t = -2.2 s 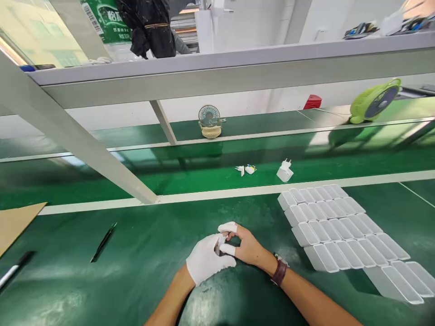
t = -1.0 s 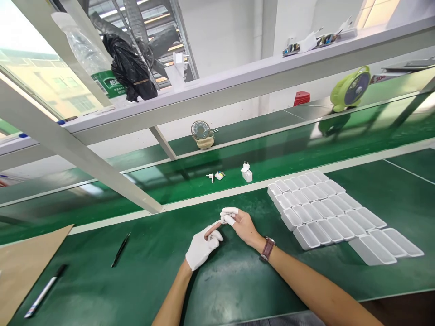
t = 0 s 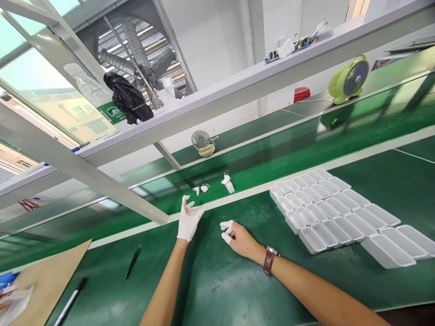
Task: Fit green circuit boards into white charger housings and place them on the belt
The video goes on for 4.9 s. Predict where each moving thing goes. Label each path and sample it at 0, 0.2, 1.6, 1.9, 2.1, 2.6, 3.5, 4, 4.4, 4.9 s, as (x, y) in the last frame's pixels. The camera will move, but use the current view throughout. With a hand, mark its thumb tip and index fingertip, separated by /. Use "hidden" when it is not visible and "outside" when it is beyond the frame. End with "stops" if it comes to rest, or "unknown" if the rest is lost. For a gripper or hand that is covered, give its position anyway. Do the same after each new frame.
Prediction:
green circuit board with white plug: (203, 188) (203, 188) (254, 223) (269, 220) (253, 228) (253, 228) (253, 228) (253, 228) (253, 228) (252, 240)
white charger housing: (387, 251) (387, 251) (387, 251) (387, 251) (387, 251) (383, 235) (215, 224) (228, 225) (233, 232) (236, 235)
left hand: (203, 209)/(186, 197) (200, 198)/(184, 187) (255, 229)/(253, 210) (289, 226)/(283, 223) (312, 235)/(311, 243) (405, 280)/(395, 271) (221, 231)/(221, 222) (234, 237)/(222, 211) (239, 248)/(228, 214) (245, 252)/(231, 217)
right hand: (225, 235)/(220, 226) (225, 237)/(218, 230) (257, 268)/(242, 262) (286, 274)/(275, 270) (284, 273)/(277, 272) (285, 273)/(275, 263) (272, 243)/(254, 228) (263, 249)/(259, 228) (265, 251)/(258, 232) (264, 247)/(252, 230)

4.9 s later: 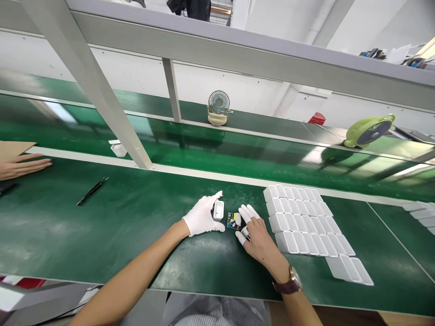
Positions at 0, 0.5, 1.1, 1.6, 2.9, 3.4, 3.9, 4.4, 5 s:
green circuit board with white plug: (235, 221) (234, 209) (228, 210) (223, 212) (223, 213) (224, 210) (219, 205) stops
left hand: (222, 228)/(222, 193) (217, 218)/(220, 198) (212, 217)/(219, 194) (211, 219)/(221, 195) (213, 220)/(224, 197) (222, 216)/(227, 202) (220, 207)/(221, 196) (221, 206)/(222, 194) (222, 210)/(222, 194)
right hand: (242, 230)/(239, 212) (240, 218)/(239, 197) (234, 220)/(233, 203) (230, 223)/(228, 204) (229, 224)/(228, 203) (231, 219)/(232, 201) (228, 218)/(224, 206) (226, 222)/(221, 216) (224, 222)/(219, 213)

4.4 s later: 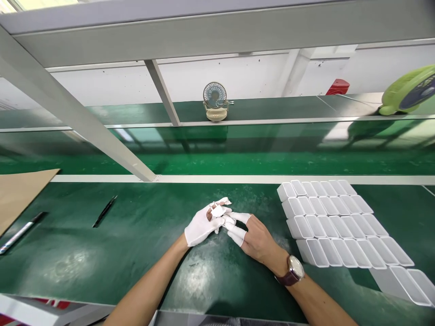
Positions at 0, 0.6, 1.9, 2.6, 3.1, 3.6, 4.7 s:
left hand: (226, 218)/(227, 200) (227, 222)/(227, 201) (226, 230)/(222, 198) stops
right hand: (235, 233)/(227, 229) (233, 233)/(225, 225) (236, 231)/(236, 216) (236, 231)/(234, 223) (235, 231)/(233, 225) (234, 233)/(233, 226) (234, 234)/(228, 222)

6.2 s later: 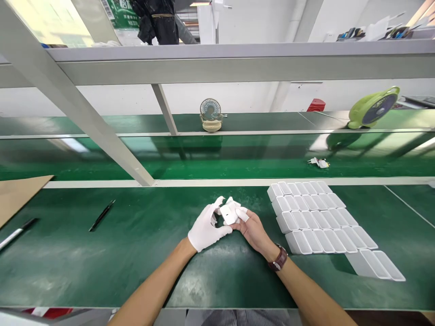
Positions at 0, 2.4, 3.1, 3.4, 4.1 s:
green circuit board with white plug: (232, 206) (187, 177) (172, 164) stops
white charger housing: (228, 215) (192, 176) (179, 166) stops
left hand: (228, 227)/(221, 198) (197, 173)/(196, 172) (216, 181)/(212, 177) (248, 174)/(243, 156) (243, 175)/(240, 172)
right hand: (236, 212)/(231, 209) (229, 262)/(215, 268) (219, 260)/(217, 258) (216, 255)/(220, 251) (225, 253)/(214, 250)

